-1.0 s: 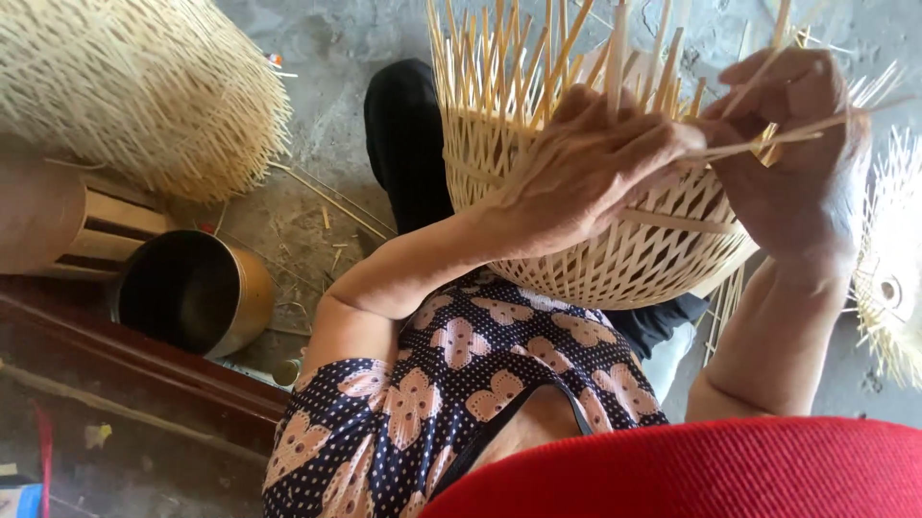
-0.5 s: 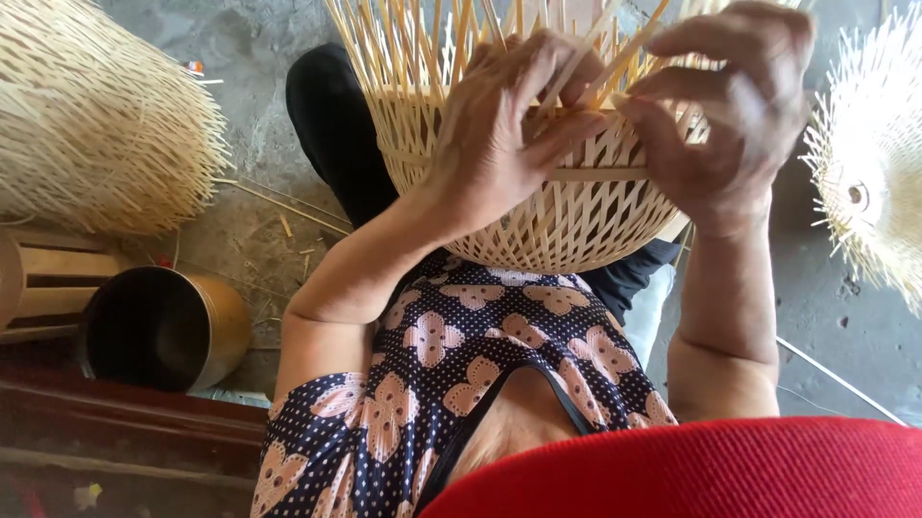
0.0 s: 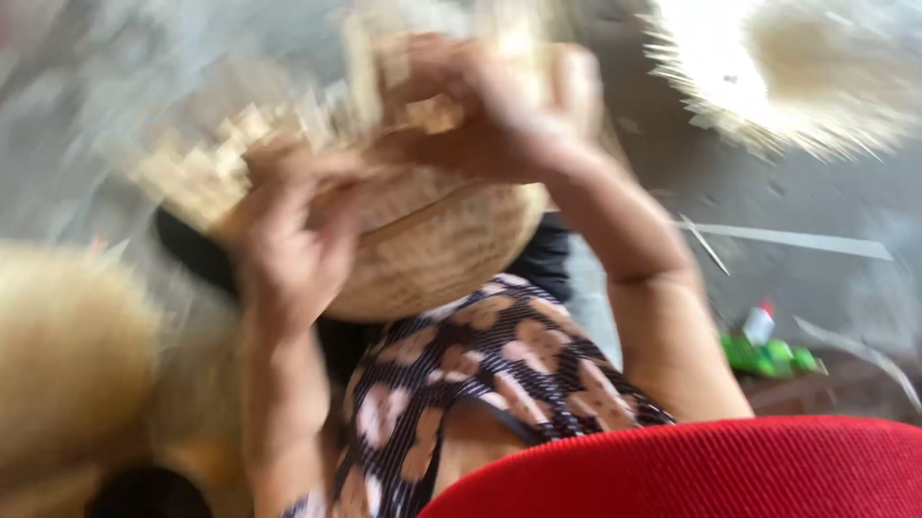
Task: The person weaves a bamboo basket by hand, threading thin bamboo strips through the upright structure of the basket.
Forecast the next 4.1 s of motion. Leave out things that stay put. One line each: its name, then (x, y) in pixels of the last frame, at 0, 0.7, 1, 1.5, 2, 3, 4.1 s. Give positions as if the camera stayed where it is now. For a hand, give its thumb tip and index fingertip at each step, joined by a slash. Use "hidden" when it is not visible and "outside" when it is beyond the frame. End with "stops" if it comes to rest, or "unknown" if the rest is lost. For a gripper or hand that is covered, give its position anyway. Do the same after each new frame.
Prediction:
unfinished woven bamboo basket: (403, 194) (415, 199) (397, 205) (340, 243) (346, 236) (335, 233) (347, 232)
left hand: (362, 176)/(362, 168) (347, 199)/(348, 195) (372, 170)/(364, 160) (281, 202)/(236, 214) (318, 192)/(264, 176) (318, 244)/(253, 227) (283, 203)/(247, 176)
right hand: (390, 151)/(388, 122) (367, 146)/(330, 115) (400, 142)/(397, 114) (351, 149)/(368, 131) (354, 149)/(346, 137) (333, 151)/(298, 89) (341, 185)/(330, 128)

